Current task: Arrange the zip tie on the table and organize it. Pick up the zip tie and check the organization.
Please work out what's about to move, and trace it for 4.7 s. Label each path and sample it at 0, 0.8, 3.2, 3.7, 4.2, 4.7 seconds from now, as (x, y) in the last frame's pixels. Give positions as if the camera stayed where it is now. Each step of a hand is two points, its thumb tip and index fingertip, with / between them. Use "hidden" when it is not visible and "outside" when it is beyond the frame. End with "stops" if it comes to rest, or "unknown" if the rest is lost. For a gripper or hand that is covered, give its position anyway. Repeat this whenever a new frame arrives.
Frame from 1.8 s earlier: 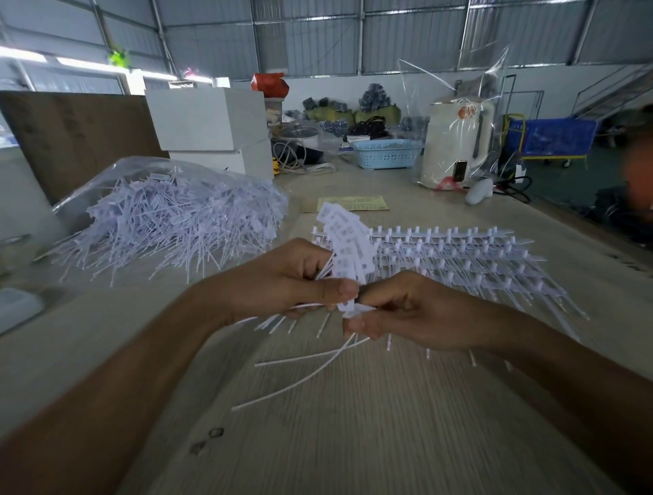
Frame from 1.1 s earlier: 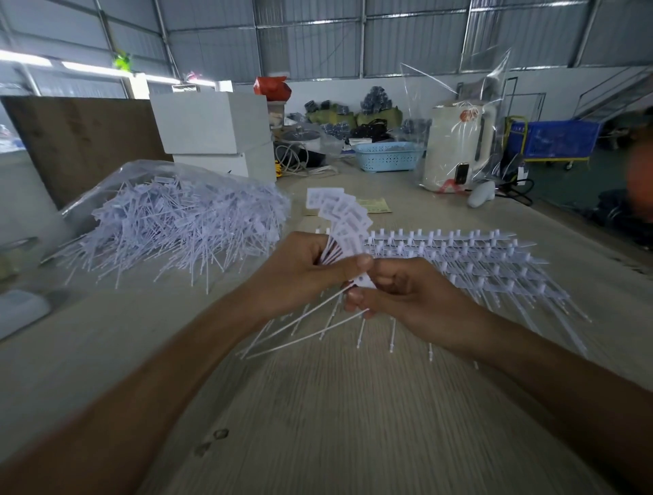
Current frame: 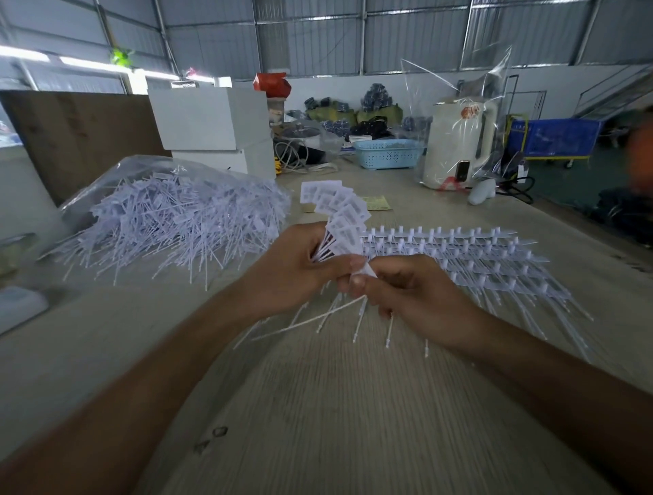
fanned bunch of white zip ties: (342, 225) (344, 241) (83, 194) hidden hidden hidden
left hand: (362, 257)/(349, 275) (350, 273)/(341, 291) (134, 200)/(135, 208) unknown
right hand: (357, 277)/(360, 294) (376, 270)/(367, 263) (343, 327)/(328, 302) (339, 330)/(326, 314) (340, 325)/(328, 316) (425, 254)/(418, 248)

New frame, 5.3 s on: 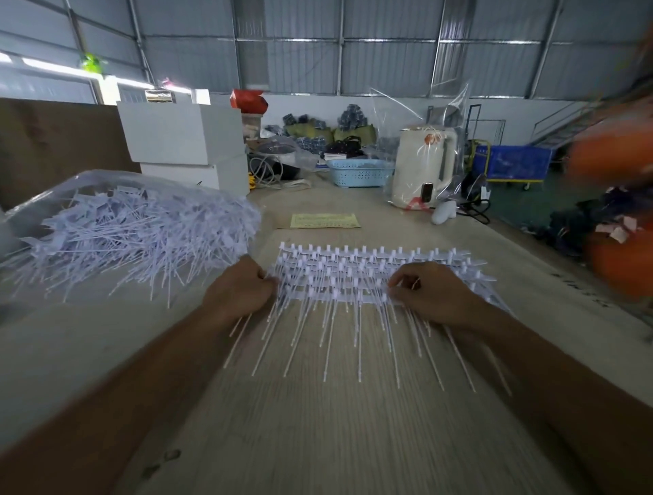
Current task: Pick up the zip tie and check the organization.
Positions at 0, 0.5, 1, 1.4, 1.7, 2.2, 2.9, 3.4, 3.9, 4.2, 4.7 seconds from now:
strip of joined white zip ties: (373, 253) (373, 253) (361, 255) (356, 234) (358, 222) (409, 192) (385, 155) (357, 186) (332, 250) (310, 269) (259, 296)
left hand: (274, 273)/(261, 278) (280, 254)/(267, 262) (269, 240)/(270, 242) (270, 208)/(272, 208) (319, 179)/(314, 178) (400, 188)/(413, 176) (368, 159)/(354, 134) (355, 143)/(344, 152) (328, 220)/(311, 234) (387, 259)/(379, 254) (353, 269)/(352, 270)
right hand: (389, 287)/(390, 288) (456, 273)/(459, 274) (468, 274)/(457, 266) (465, 269)/(452, 267) (430, 238)/(424, 230) (457, 180)/(442, 177) (469, 165)/(456, 156) (466, 199)/(453, 191) (422, 249)/(413, 252) (407, 244)/(407, 251) (381, 257)/(383, 270)

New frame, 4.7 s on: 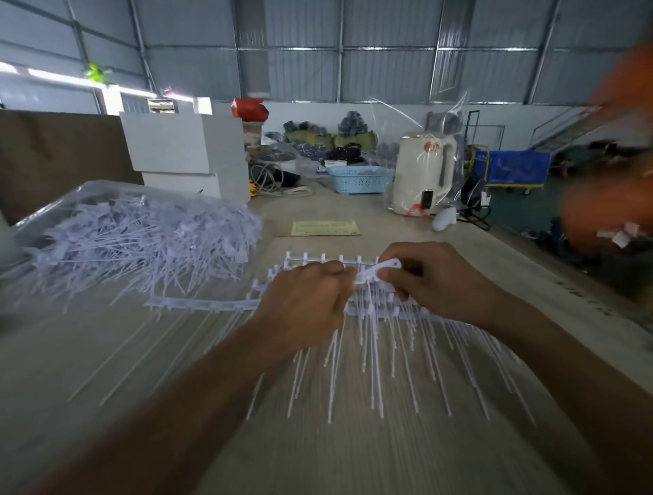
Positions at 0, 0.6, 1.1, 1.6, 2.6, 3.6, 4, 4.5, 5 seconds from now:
strip of joined white zip ties: (260, 306) (248, 329) (263, 304) (263, 304) (260, 307) (253, 311) (257, 309) (277, 299) (278, 301)
loose bunch of white zip ties: hidden hidden (378, 260) (382, 250) (383, 257) (381, 233) (387, 217) (388, 216) (352, 236)
left hand: (354, 279)/(353, 279) (353, 277)/(355, 276) (372, 288)/(366, 266) (348, 278)/(350, 272) (350, 280)/(360, 258) (356, 280)/(357, 267) (363, 276)/(358, 266) (358, 276)/(356, 259) (341, 265)/(350, 277)
right hand: (382, 267)/(384, 280) (381, 262)/(368, 261) (372, 278)/(369, 288) (370, 276)/(381, 277) (374, 268)/(382, 230) (377, 243)/(366, 243) (389, 230)/(371, 248) (375, 247)/(377, 273) (365, 256)/(394, 261)

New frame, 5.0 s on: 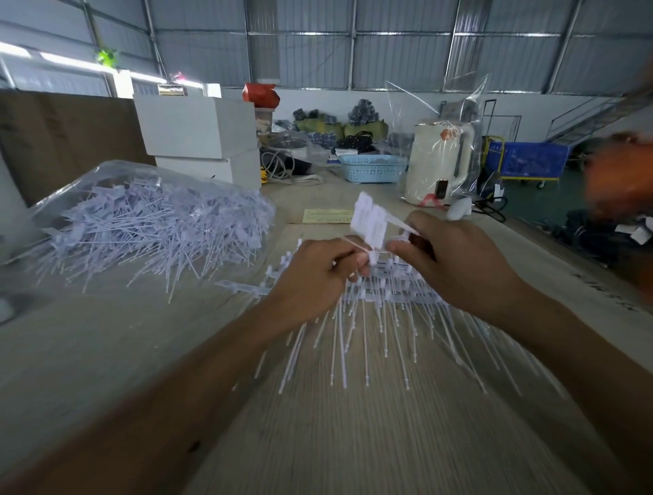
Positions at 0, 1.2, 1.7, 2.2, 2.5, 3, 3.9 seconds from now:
strip of joined white zip ties: (296, 286) (291, 284) (309, 283) (310, 279) (307, 283) (315, 275) (312, 279)
loose bunch of white zip ties: (373, 221) (431, 190) (398, 222) (399, 223) (383, 227) (391, 233) (396, 219)
left hand: (359, 252)/(368, 264) (375, 261)/(375, 248) (372, 260)/(377, 240) (367, 258)/(368, 248) (362, 259)/(366, 264) (366, 260)/(372, 250) (379, 260)/(362, 230)
right hand: (387, 243)/(416, 249) (403, 229)/(389, 229) (390, 235)/(394, 269) (386, 239)/(381, 259) (386, 247)/(393, 262) (383, 249)/(389, 272) (377, 232)/(374, 271)

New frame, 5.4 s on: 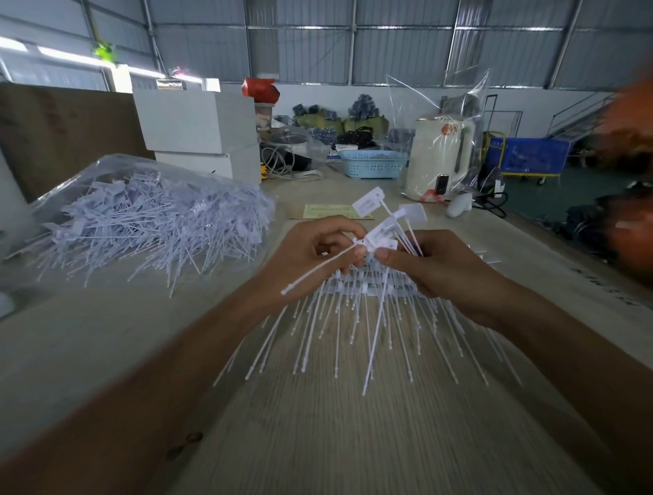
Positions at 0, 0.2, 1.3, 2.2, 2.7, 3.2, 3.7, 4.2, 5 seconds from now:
strip of joined white zip ties: (321, 272) (323, 270) (335, 259) (344, 257) (344, 252) (344, 255) (341, 253) (343, 256) (354, 255)
loose bunch of white zip ties: (395, 219) (399, 215) (441, 195) (419, 202) (405, 205) (399, 212) (414, 195) (475, 181) (411, 216)
left hand: (362, 249)/(363, 241) (362, 244)/(365, 238) (360, 250)/(371, 234) (365, 256)/(369, 238) (359, 245)/(366, 234) (350, 240)/(363, 247) (353, 252)/(374, 221) (356, 257)/(365, 226) (379, 255)/(373, 235)
right hand: (376, 247)/(382, 271) (377, 253)/(374, 264) (425, 197)/(400, 222) (387, 232)/(386, 257) (385, 228)/(401, 262) (384, 242)/(379, 267) (397, 219)/(378, 238) (436, 188)/(414, 192) (382, 221)/(381, 236)

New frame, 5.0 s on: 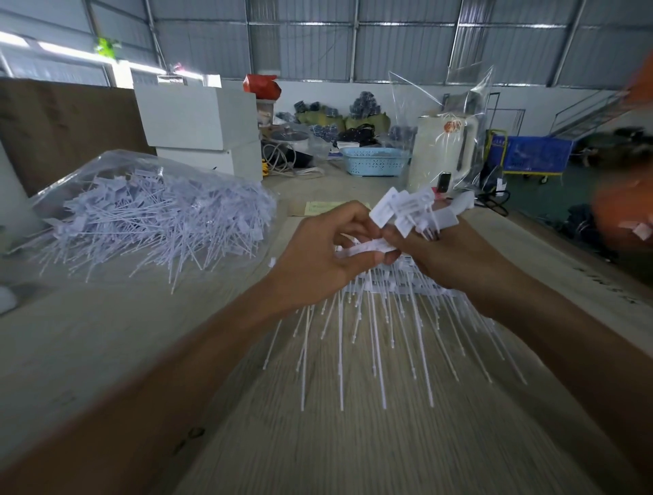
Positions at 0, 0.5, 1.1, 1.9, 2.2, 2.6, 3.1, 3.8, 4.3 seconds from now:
loose bunch of white zip ties: (413, 212) (415, 208) (416, 208) (411, 212) (419, 205) (424, 199) (413, 208) (396, 231) (433, 207)
left hand: (380, 252)/(374, 232) (369, 242)/(376, 237) (364, 232)/(378, 231) (358, 236)/(371, 219) (383, 251)/(369, 221) (383, 259)/(374, 226) (362, 241)/(366, 251) (356, 237)/(371, 232) (372, 255)/(371, 239)
right hand: (383, 218)/(383, 232) (390, 221)/(397, 250) (386, 235)/(385, 235) (391, 220)/(390, 251) (384, 227)/(399, 250) (397, 222)/(403, 235) (391, 229)/(395, 246) (399, 242)/(417, 259) (405, 213)/(397, 244)

